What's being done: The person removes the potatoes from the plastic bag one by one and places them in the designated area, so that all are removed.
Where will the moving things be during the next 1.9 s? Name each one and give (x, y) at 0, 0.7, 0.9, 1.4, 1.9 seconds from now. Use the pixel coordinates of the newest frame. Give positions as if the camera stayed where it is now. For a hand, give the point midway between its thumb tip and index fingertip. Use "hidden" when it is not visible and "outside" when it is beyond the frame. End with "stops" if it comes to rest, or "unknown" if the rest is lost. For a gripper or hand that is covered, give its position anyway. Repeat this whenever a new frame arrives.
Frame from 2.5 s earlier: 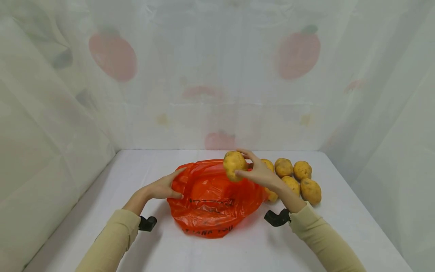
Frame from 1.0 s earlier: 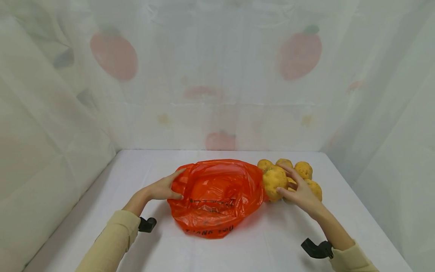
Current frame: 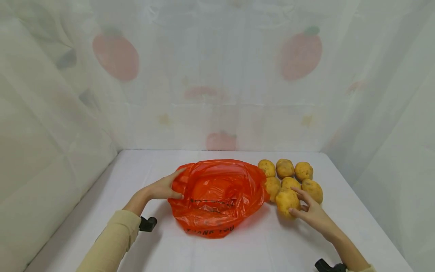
large yellow potato: (287, 203) (288, 212) stops

